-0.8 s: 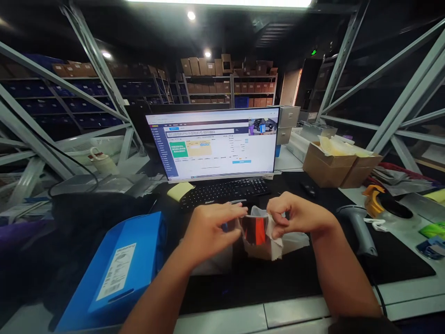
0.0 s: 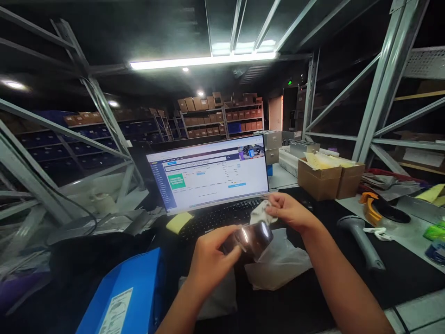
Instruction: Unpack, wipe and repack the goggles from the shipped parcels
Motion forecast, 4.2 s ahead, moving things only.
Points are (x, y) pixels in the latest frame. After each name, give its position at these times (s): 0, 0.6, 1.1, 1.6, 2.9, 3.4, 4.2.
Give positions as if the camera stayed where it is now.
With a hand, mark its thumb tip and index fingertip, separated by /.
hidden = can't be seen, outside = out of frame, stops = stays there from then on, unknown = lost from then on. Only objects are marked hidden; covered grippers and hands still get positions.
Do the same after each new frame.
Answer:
mirrored goggles: (252, 239) (228, 218) (245, 234) (240, 238) (236, 214) (243, 227) (233, 215)
white wiping cloth: (261, 213) (234, 230) (252, 223) (246, 228) (238, 225) (245, 209) (236, 225)
left hand: (233, 242)/(242, 227) (224, 234)/(217, 220) (241, 246)/(243, 231) (242, 245)/(238, 220) (236, 238)/(230, 209) (236, 240)/(233, 210) (229, 237)/(225, 208)
right hand: (267, 213)/(281, 208) (240, 225)/(249, 235) (249, 216)/(269, 226) (243, 224)/(268, 226) (240, 219)/(261, 229) (246, 212)/(262, 224) (233, 230)/(259, 235)

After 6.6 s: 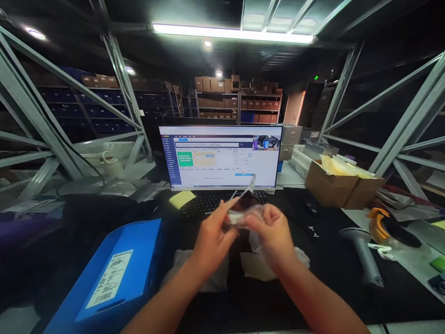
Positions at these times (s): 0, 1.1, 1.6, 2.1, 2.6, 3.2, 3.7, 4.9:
mirrored goggles: (243, 205) (249, 212) (247, 231) (245, 242) (252, 253) (253, 247) (251, 248) (247, 238)
white wiping cloth: (247, 218) (279, 202) (262, 226) (255, 244) (249, 243) (251, 244) (244, 249) (291, 199)
left hand: (232, 225)/(240, 200) (232, 220)/(237, 209) (236, 230)/(244, 214) (241, 237)/(248, 230) (241, 237)/(248, 231) (243, 236)/(251, 229) (236, 235)/(246, 237) (224, 234)/(237, 219)
right hand: (246, 218)/(269, 227) (277, 204)/(304, 212) (260, 231)/(284, 228) (253, 250)/(276, 235) (246, 250)/(269, 236) (249, 243)/(273, 233) (242, 236)/(263, 236) (291, 195)/(294, 191)

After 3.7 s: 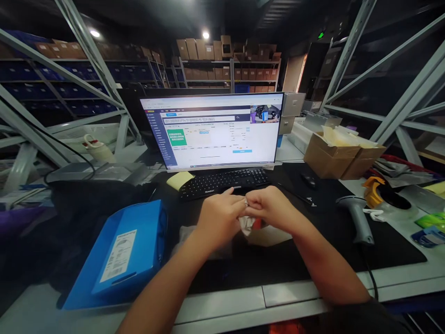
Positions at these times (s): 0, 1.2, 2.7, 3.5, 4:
mirrored goggles: (253, 221) (249, 213) (240, 213) stops
white wiping cloth: (246, 223) (293, 172) (256, 211) (264, 189) (267, 177)
left hand: (238, 210)/(248, 211) (224, 210)/(237, 194) (232, 205)/(242, 198) (223, 205)/(236, 195) (226, 204)/(237, 198)
right hand: (243, 211)/(265, 209) (293, 167)/(296, 163) (253, 207)/(268, 210) (269, 176)/(268, 175) (265, 173)/(273, 177)

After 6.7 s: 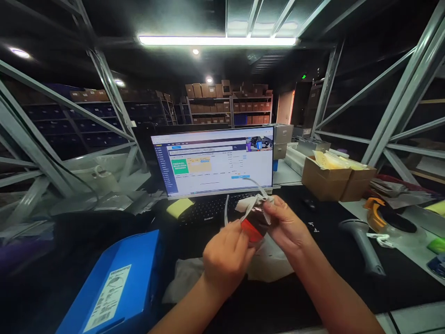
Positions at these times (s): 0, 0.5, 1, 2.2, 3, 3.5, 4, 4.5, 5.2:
mirrored goggles: (254, 225) (254, 225) (252, 225) (252, 249) (256, 258) (253, 244) (257, 259) stops
white wiping cloth: (256, 204) (253, 203) hidden (274, 214) (258, 238) (259, 215) (260, 243) (272, 237) (254, 243)
left hand: (248, 235)/(248, 233) (248, 234)/(249, 230) (242, 234)/(248, 230) (225, 260)/(235, 265) (236, 261)/(237, 264) (232, 253)/(234, 256) (240, 262)/(242, 260) (245, 260)/(242, 261) (247, 258)/(246, 260)

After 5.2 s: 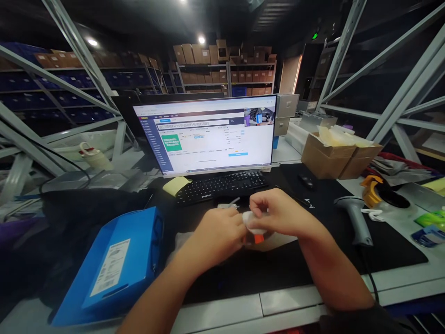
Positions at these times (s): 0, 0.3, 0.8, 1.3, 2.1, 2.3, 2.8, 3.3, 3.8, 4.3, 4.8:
mirrored goggles: (254, 235) (252, 230) (248, 226) (247, 224) (249, 221) (249, 229) (251, 229) (251, 211) (244, 207) (237, 199) (236, 190)
white wiping cloth: (250, 221) (264, 217) (259, 213) (257, 212) (263, 211) (242, 216) (240, 214) (274, 174) (284, 178) (249, 182) (253, 175)
left hand: (243, 233)/(242, 235) (237, 233)/(238, 236) (234, 228)/(236, 232) (233, 225)/(234, 230) (234, 223)/(235, 228) (237, 221)/(237, 227) (238, 221)/(238, 228) (232, 223)/(233, 228) (225, 222)/(225, 228) (229, 211)/(230, 210) (226, 205)/(226, 210)
right hand: (255, 225)/(266, 218) (263, 229)/(278, 214) (255, 225)/(272, 211) (251, 223)/(270, 212) (256, 226)/(277, 213) (242, 222)/(264, 217) (240, 223)/(262, 218) (277, 167)/(274, 162) (292, 183)/(289, 165) (252, 198)/(233, 182) (261, 173)/(251, 163)

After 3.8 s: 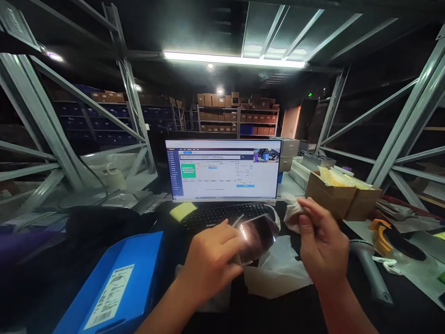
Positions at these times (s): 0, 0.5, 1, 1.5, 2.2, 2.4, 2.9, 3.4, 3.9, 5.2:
mirrored goggles: (255, 238) (250, 228) (248, 220) (238, 208) (252, 226) (245, 211) (240, 211) (236, 211) (241, 214) (244, 210)
white wiping cloth: (292, 212) (262, 213) (263, 207) (241, 234) (265, 220) (272, 210) (255, 233) (247, 230) (262, 219) (253, 227)
left hand: (237, 251)/(237, 257) (243, 239)/(244, 238) (238, 234)/(238, 239) (238, 229)/(234, 236) (252, 240)/(249, 247) (245, 232)/(239, 245) (246, 232)/(241, 236) (242, 233)/(238, 237) (242, 233)/(233, 242) (246, 234)/(240, 234)
right hand: (299, 218)/(296, 201) (264, 229)/(250, 211) (271, 206)/(262, 196) (248, 225)/(253, 227) (271, 200)/(267, 203) (271, 203)/(277, 205) (257, 217)/(262, 212) (259, 215)/(255, 213) (280, 199)/(280, 203) (246, 234)/(244, 230)

